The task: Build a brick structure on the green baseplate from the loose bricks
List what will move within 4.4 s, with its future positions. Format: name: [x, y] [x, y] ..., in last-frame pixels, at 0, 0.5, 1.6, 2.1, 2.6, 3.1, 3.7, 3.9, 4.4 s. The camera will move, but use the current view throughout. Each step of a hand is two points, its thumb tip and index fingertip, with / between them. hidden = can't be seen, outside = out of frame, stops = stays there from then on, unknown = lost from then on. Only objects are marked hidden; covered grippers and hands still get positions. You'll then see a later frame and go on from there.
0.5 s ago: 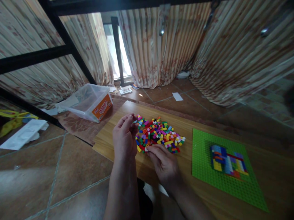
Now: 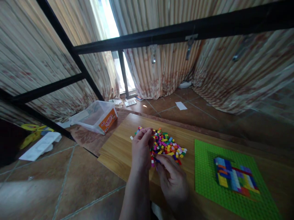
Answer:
small blue-purple brick: [157, 161] hidden [203, 147] [204, 145] [202, 145] [203, 146] [203, 145] hidden hidden
left hand: [154, 131]/[153, 132] [191, 140]/[189, 140] [212, 150]/[210, 151] [212, 146]/[211, 151] [210, 148]/[209, 151] [210, 149]/[210, 151] [210, 149]/[206, 149] [210, 149]/[204, 149] [209, 150]/[207, 153]
right hand: [159, 164]/[152, 157] [179, 155]/[176, 147] [203, 156]/[200, 147] [203, 155]/[200, 147] [203, 155]/[199, 147] stops

